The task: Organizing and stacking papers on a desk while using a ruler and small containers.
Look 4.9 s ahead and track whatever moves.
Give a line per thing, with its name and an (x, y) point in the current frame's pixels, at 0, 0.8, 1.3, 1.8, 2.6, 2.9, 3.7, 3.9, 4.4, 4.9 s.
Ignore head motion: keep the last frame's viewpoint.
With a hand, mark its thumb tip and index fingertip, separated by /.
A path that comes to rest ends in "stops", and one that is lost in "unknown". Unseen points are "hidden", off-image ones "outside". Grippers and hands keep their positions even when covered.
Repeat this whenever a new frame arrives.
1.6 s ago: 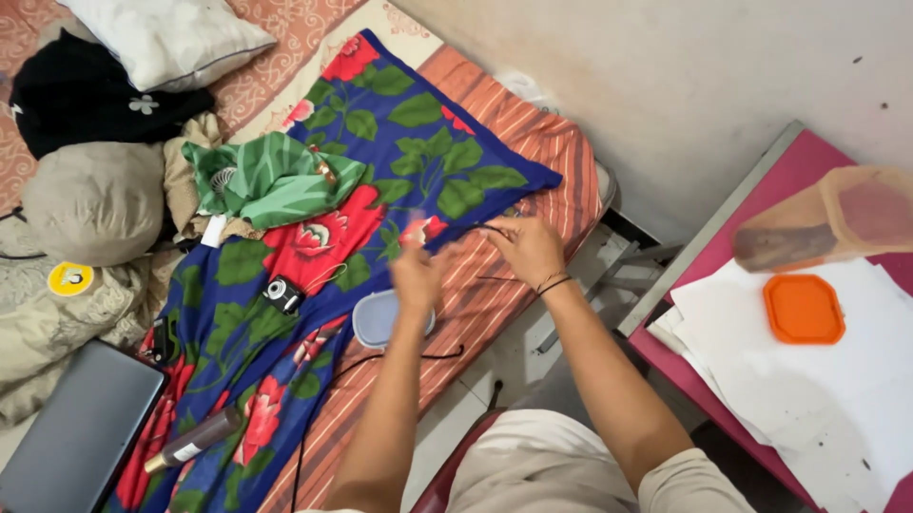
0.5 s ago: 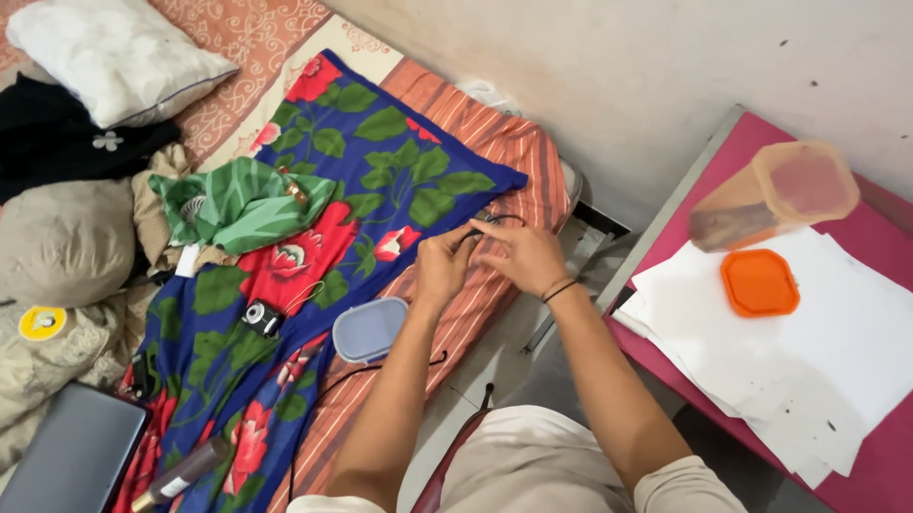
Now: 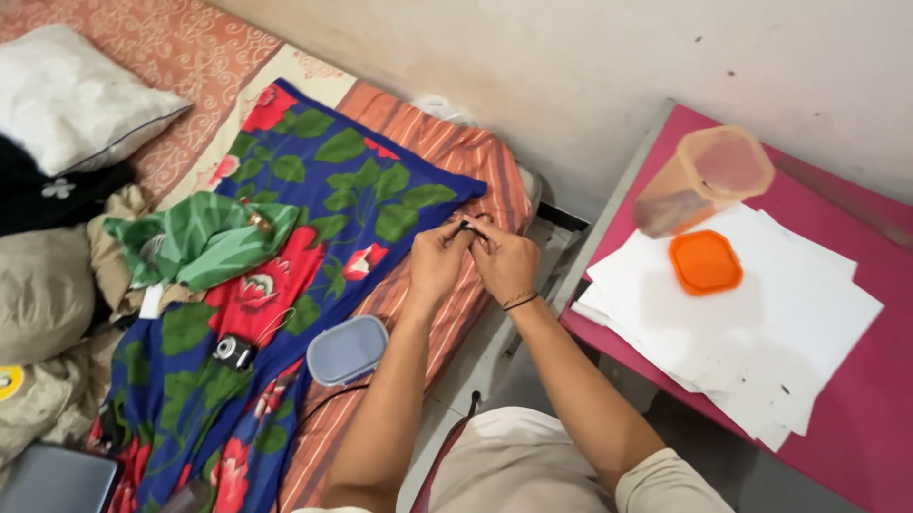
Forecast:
black cord: (466, 225) (672, 250) (682, 262) (690, 261) (590, 215) (508, 173) (450, 137) (447, 178) (457, 234) (495, 224)
tall translucent plastic container: (699, 182) (704, 181) (713, 184) (709, 180) (470, 202) (435, 239) (442, 244) (446, 242) (455, 239) (495, 229)
left hand: (473, 231)/(472, 218) (704, 226)/(664, 161) (692, 236)/(645, 144) (704, 237)/(663, 145) (497, 233)/(448, 193) (462, 265)/(412, 234) (461, 267)/(420, 238) (468, 270)/(418, 243) (482, 265)/(430, 228) (517, 260)/(471, 219)
right hand: (473, 239)/(470, 219) (687, 256)/(689, 249) (708, 267)/(709, 259) (709, 266)/(712, 258) (611, 213)/(615, 204) (526, 164)/(528, 152) (467, 111)/(468, 105) (461, 166)/(460, 149) (459, 231)/(456, 219) (507, 220)/(523, 208)

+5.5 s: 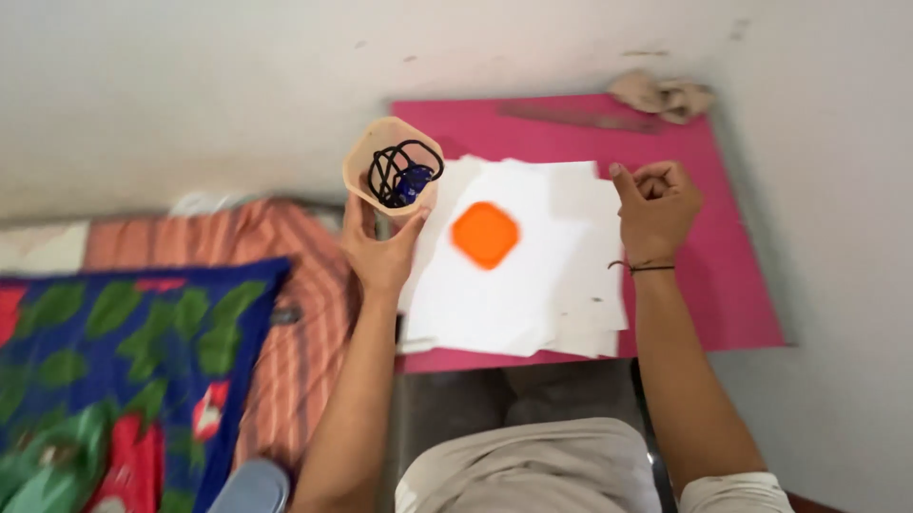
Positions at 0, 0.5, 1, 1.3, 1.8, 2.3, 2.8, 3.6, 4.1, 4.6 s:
black cord: (398, 171) (560, 116) (575, 100) (568, 96) (442, 130) (275, 266) (251, 319) hidden hidden hidden
tall translucent plastic container: (394, 174) (560, 115) (580, 92) (574, 88) (441, 128) (267, 283) (239, 338) (243, 330) (249, 324) (255, 312)
crumpled beige cloth: (660, 95) (660, 95) (651, 98) (655, 94) (647, 44) (337, 133) (286, 247) (257, 310) (251, 314) (262, 310)
left hand: (435, 211)/(362, 175) (579, 165)/(516, 111) (593, 138)/(541, 92) (588, 132)/(536, 90) (478, 170)/(401, 130) (319, 292)/(237, 295) (290, 339)/(213, 348) (303, 325)/(224, 328) (300, 333)/(224, 335) (308, 323)/(232, 321)
right hand: (615, 167)/(636, 181) (683, 118)/(710, 106) (655, 110)/(684, 95) (660, 97)/(682, 98) (675, 64)/(677, 66) (378, 135)/(383, 129) (299, 230)/(302, 223) (277, 317)/(279, 315) (262, 307)/(259, 303) (274, 299)/(265, 297)

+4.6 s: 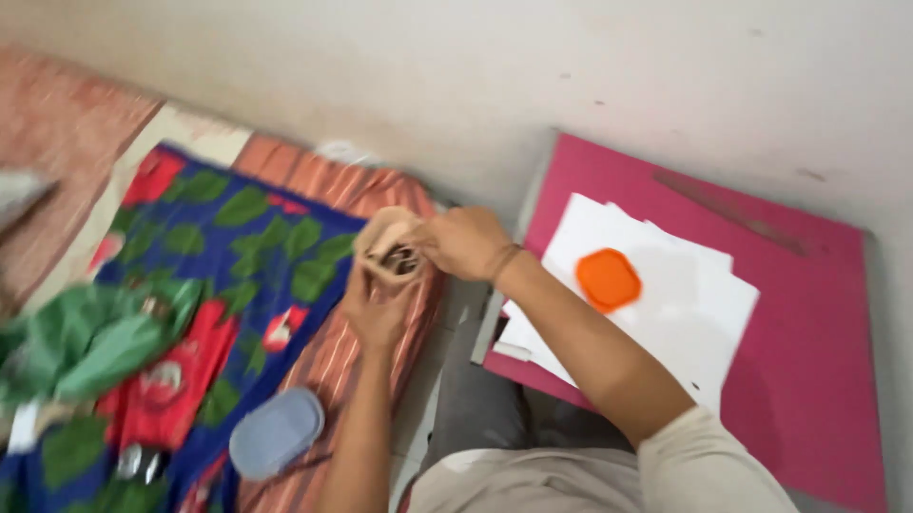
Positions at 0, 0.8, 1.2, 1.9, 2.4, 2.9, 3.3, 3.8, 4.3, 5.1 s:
tall translucent plastic container: (392, 252) (568, 192) (567, 210) stops
orange lid: (608, 279) (608, 279) (608, 279) (641, 259) (647, 255) (576, 161) (574, 175) (578, 178) (606, 150) (567, 169)
crumpled beige cloth: (397, 254) (567, 188) (565, 188) (565, 188) (565, 188) (565, 188) (565, 188) (565, 188) (565, 188) hidden
left hand: (421, 282)/(364, 253) (579, 233)/(533, 175) (549, 264)/(527, 240) (581, 261)/(579, 257) (594, 267)/(595, 251) (536, 160)/(528, 148) (530, 168)/(528, 155) (534, 172)/(532, 158) (550, 150)/(542, 152) (532, 185)/(526, 199)
right hand: (420, 247)/(410, 243) (664, 275)/(667, 255) (650, 279)/(648, 264) (668, 254)/(674, 249) (680, 243)/(683, 239) (614, 151)/(612, 151) (610, 177)/(608, 177) (616, 182)/(616, 181) (637, 163)/(632, 181) (597, 195)/(608, 163)

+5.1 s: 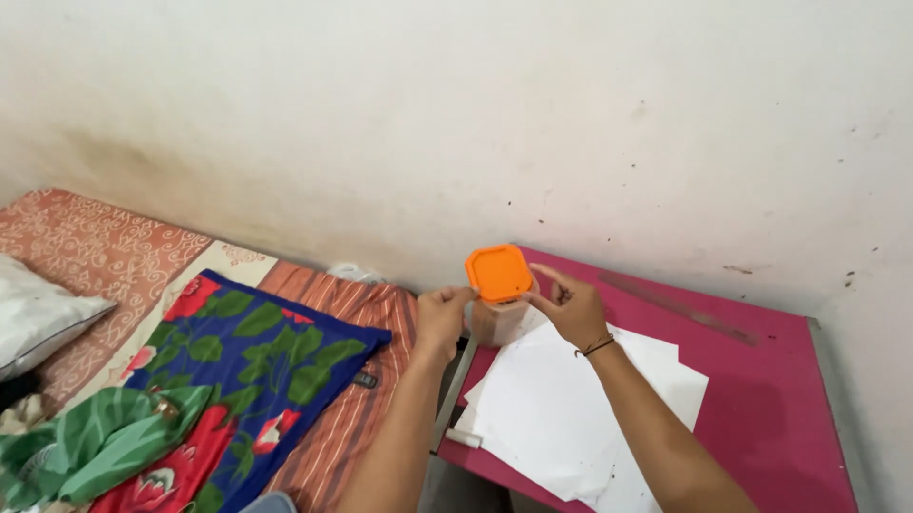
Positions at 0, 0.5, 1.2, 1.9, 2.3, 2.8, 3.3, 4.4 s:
tall translucent plastic container: (496, 313) (496, 313) (500, 318) (501, 322) (500, 320) (494, 319) (471, 323) (328, 445)
orange lid: (499, 274) (505, 275) (505, 282) (505, 284) (504, 282) (498, 280) (474, 284) (323, 435)
left hand: (476, 288)/(474, 300) (477, 279)/(468, 278) (472, 282)/(467, 278) (478, 288)/(473, 279) (471, 279)/(471, 274) (465, 278)/(460, 282) (446, 279)/(438, 292) (296, 441)/(294, 445)
right hand: (529, 294)/(536, 269) (531, 272)/(531, 266) (526, 275)/(531, 272) (525, 276)/(528, 275) (522, 270)/(526, 268) (516, 267)/(518, 264) (490, 270)/(498, 272) (334, 417)/(341, 409)

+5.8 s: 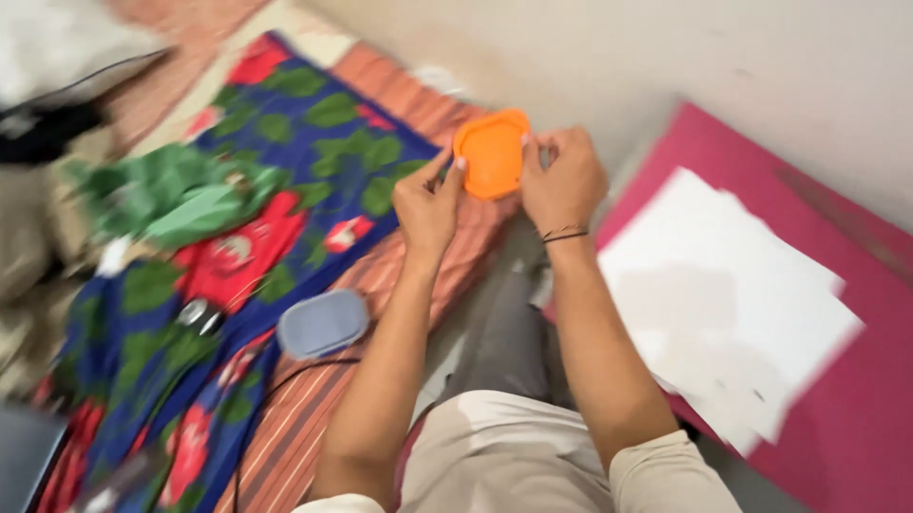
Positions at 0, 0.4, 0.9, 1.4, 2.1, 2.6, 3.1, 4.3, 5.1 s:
tall translucent plastic container: (492, 180) (779, 247) (798, 268) (836, 281) outside outside outside stops
orange lid: (491, 154) (808, 196) (836, 227) (882, 248) outside outside outside stops
metal ruler: (849, 221) (849, 221) (849, 221) (849, 221) (849, 221) (849, 221) (849, 221) outside (906, 419)
left hand: (461, 165)/(449, 147) (762, 181)/(756, 167) (803, 219)/(781, 198) (777, 229)/(800, 215) (766, 289)/(762, 228) (791, 295)/(783, 231) (774, 227)/(772, 189) (821, 246)/(812, 206) (678, 221)/(681, 211)
right hand: (527, 140)/(539, 152) (864, 202)/(853, 219) (875, 226)/(866, 239) (898, 315)/outside outside outside outside outside (877, 370)/(888, 376)

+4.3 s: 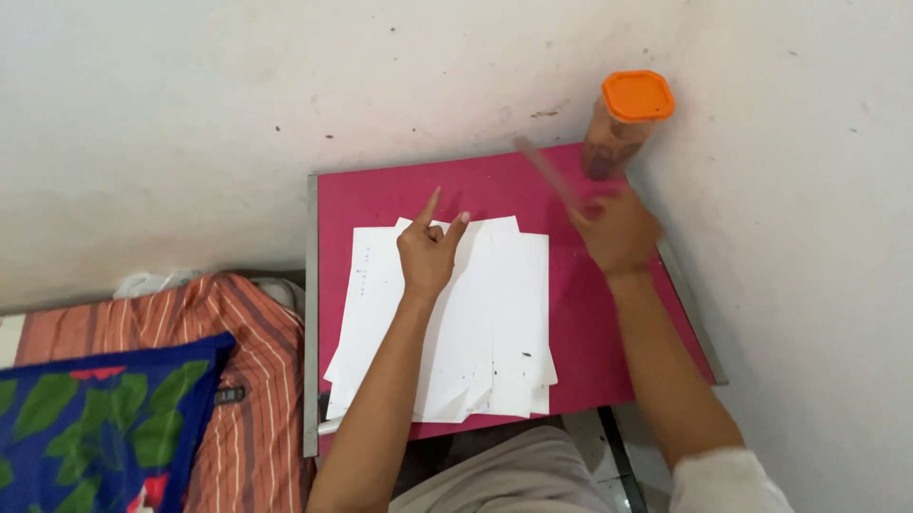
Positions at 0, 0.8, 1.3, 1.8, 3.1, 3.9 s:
metal ruler: (553, 180) (629, 268) stops
left hand: (464, 220)/(439, 195) (353, 289)/(348, 280) (379, 327)/(324, 308) (425, 335)/(372, 307) (390, 296)/(343, 276) (381, 338)/(372, 329)
right hand: (564, 205)/(591, 209) (564, 271)/(570, 272) (490, 304)/(552, 263) (457, 308)/(508, 256) (487, 271)/(529, 231) (514, 299)/(518, 288)

